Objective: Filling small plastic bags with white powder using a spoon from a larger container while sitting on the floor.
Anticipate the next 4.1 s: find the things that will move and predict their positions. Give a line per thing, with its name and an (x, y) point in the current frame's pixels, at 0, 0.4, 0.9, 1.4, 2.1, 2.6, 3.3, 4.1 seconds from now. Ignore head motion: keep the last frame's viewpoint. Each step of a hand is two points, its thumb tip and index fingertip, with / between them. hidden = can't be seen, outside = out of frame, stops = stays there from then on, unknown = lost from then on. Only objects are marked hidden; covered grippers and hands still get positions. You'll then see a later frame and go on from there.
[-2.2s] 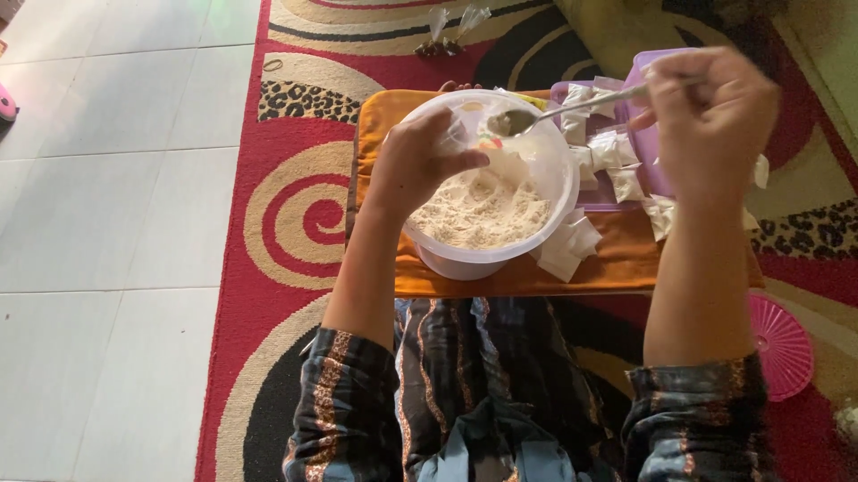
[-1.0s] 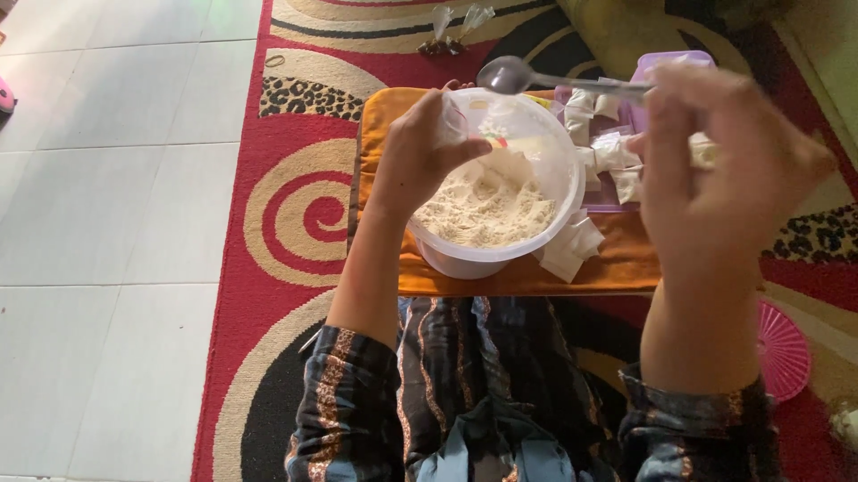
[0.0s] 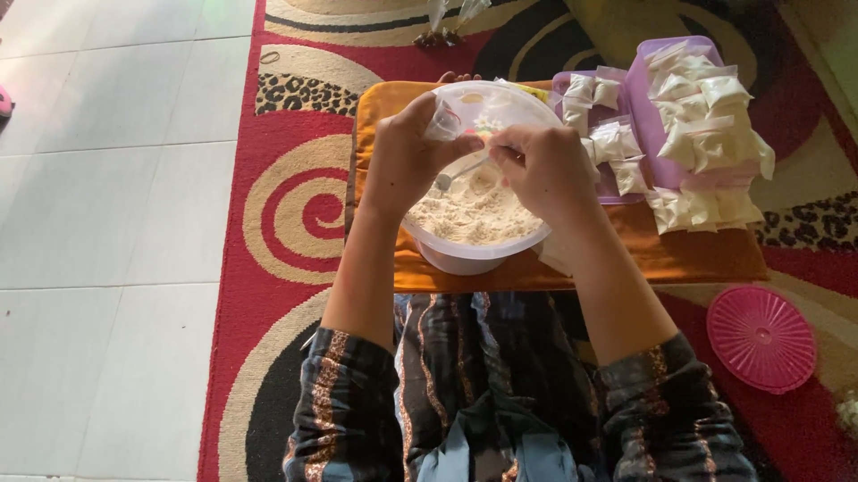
long metal spoon: (476, 165) (489, 155) (496, 147) (602, 90) (507, 123) (544, 100) (467, 162) (527, 119)
left hand: (489, 143)/(452, 121) (484, 144)/(446, 104) (483, 148)/(454, 126) (486, 163)/(452, 118) (485, 167)/(456, 133) (489, 157)/(459, 105) (486, 147)/(452, 135) (485, 154)/(455, 120)
right hand: (502, 152)/(498, 143) (508, 143)/(507, 130) (522, 137)/(518, 122) (689, 54)/(683, 51) (538, 99)/(531, 105) (610, 88)/(574, 115) (490, 143)/(489, 144) (575, 100)/(567, 90)

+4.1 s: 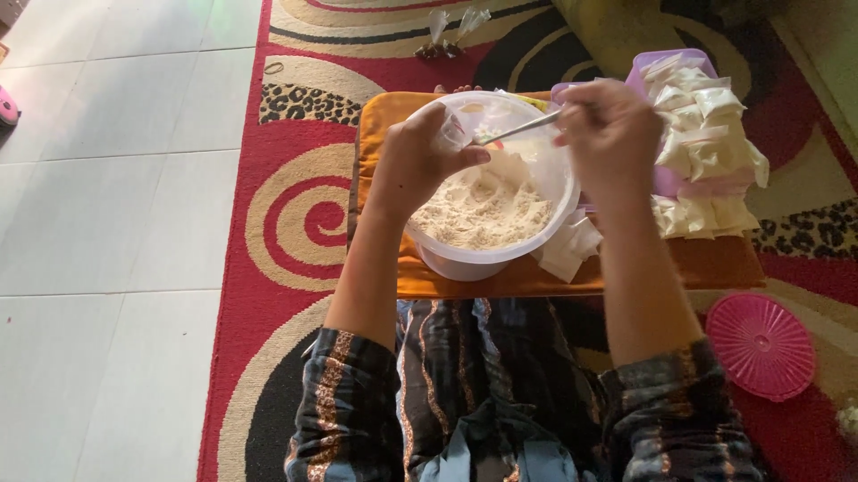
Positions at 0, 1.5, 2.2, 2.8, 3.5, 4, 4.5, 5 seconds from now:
long metal spoon: (527, 126) (575, 86) (477, 174) (493, 156) (490, 158) (488, 153) (506, 142) (591, 91)
left hand: (486, 160)/(457, 126) (487, 153)/(466, 113) (493, 161)/(457, 132) (482, 148)/(447, 114) (485, 150)/(450, 110) (484, 151)/(449, 110) (486, 151)/(449, 113) (487, 163)/(448, 143)
right hand: (574, 108)/(566, 99) (627, 70)/(625, 58) (503, 156)/(499, 149) (525, 138)/(521, 125) (510, 148)/(509, 134) (508, 150)/(504, 135) (529, 132)/(527, 121) (665, 62)/(660, 61)

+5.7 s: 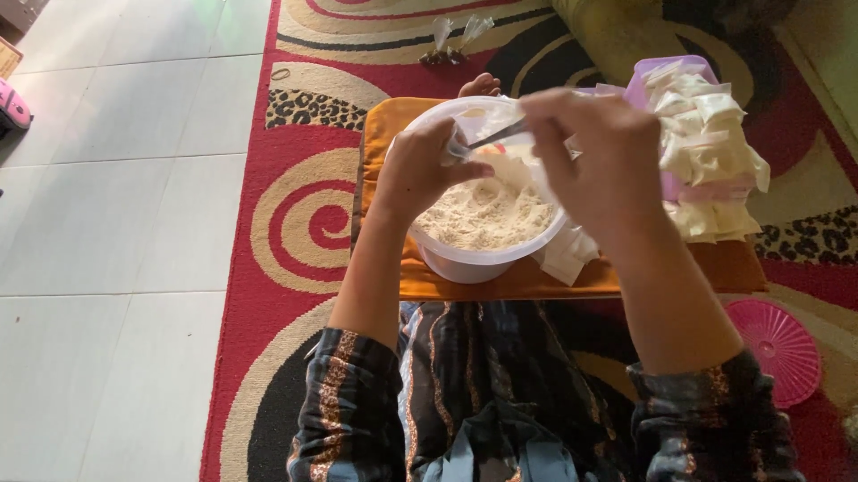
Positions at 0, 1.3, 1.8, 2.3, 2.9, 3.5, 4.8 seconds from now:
long metal spoon: (509, 130) (482, 176) (494, 165) (490, 164) (515, 143) (585, 91) (584, 105)
small clear plastic bag: (460, 141) (453, 129) (451, 128) (453, 124) (454, 128) (468, 141) (456, 132)
left hand: (490, 174)/(459, 150) (496, 151)/(451, 130) (490, 147)/(451, 125) (488, 145)/(455, 127) (491, 149)/(461, 129) (493, 173)/(461, 144) (494, 154)/(457, 130)
right hand: (533, 109)/(524, 112) (507, 162)/(503, 153) (517, 154)/(515, 139) (512, 156)/(510, 142) (552, 128)/(545, 122) (645, 48)/(646, 44) (624, 73)/(618, 70)

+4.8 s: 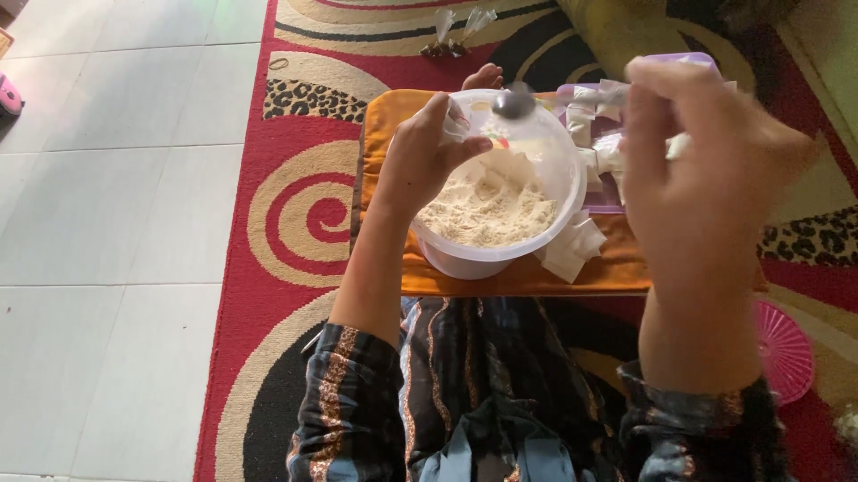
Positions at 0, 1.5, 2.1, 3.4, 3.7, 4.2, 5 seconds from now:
long metal spoon: (590, 98) (515, 145) (601, 88) (596, 84) (491, 153) (483, 163) (556, 117)
small clear plastic bag: (456, 125) (455, 117) (470, 135) (460, 130) stops
left hand: (495, 148)/(457, 123) (490, 146)/(456, 120) (495, 169)/(457, 142) (494, 161)/(460, 127) stops
right hand: (633, 65)/(627, 62) (560, 125)/(554, 118) (688, 47)/(686, 42) (652, 47)/(665, 43) (513, 130)/(512, 129) (499, 143)/(494, 143) (622, 97)/(612, 80)

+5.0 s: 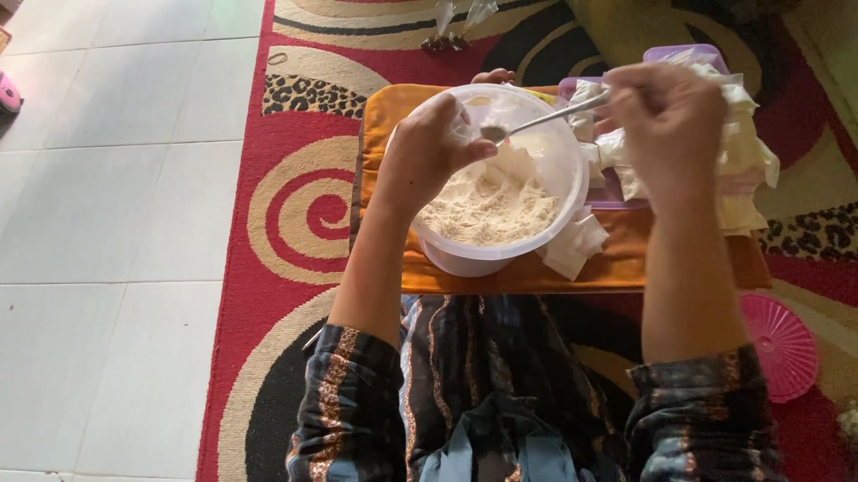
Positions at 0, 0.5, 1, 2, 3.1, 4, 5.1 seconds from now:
long metal spoon: (560, 112) (587, 87) (523, 116) hidden (590, 85) (533, 117) (485, 159)
left hand: (499, 155)/(464, 122) (498, 169)/(462, 135) (502, 167)/(468, 135) (501, 161)/(467, 122) (499, 170)/(469, 129) (499, 165)/(484, 116) (495, 157)/(463, 127)
right hand: (627, 91)/(617, 74) (656, 46)/(650, 33) (544, 93)/(538, 86) (499, 144)/(496, 129) (678, 44)/(671, 33) (573, 118)/(561, 125) (506, 146)/(503, 135)

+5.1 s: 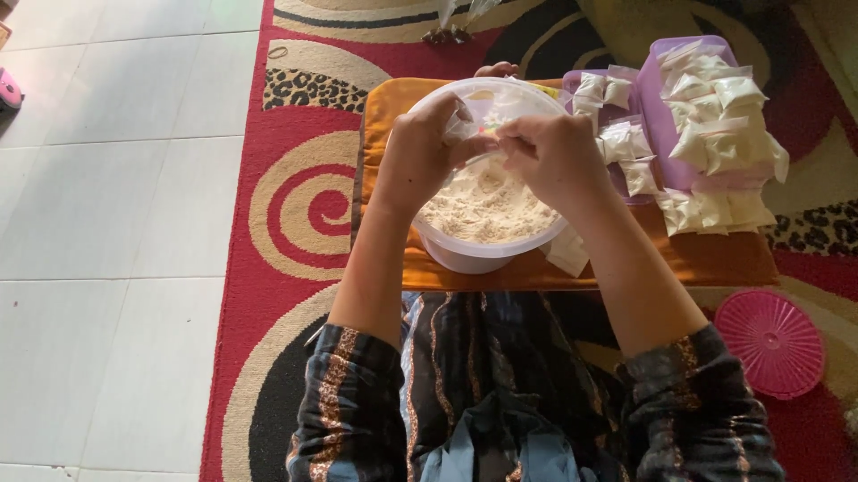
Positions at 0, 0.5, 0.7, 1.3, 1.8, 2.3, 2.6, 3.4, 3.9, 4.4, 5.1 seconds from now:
long metal spoon: (488, 154) (535, 127) (588, 90) (534, 116) (603, 113) (537, 163) (573, 134) (619, 117) (562, 98) (544, 111) (500, 177)
small clear plastic bag: (461, 123) (459, 123) (465, 127) (466, 127) (462, 122) (460, 116) (462, 123) (471, 131) (475, 134) (466, 123) (461, 111)
left hand: (498, 152)/(466, 122) (498, 155)/(462, 132) (499, 163)/(468, 130) (499, 168)/(483, 115) (504, 154)/(466, 110) (503, 139)/(466, 109) (500, 156)/(462, 107) (502, 163)/(471, 119) (505, 167)/(472, 131) (501, 155)/(475, 107) (507, 143)/(459, 112)
right hand: (509, 141)/(506, 129) (579, 112)/(576, 102) (676, 54)/(664, 53) (567, 95)/(562, 95) (644, 71)/(646, 78) (559, 134)/(555, 130) (620, 109)/(620, 96) (688, 86)/(688, 81) (625, 53)/(620, 50) (608, 111)/(569, 134) (508, 161)/(518, 172)

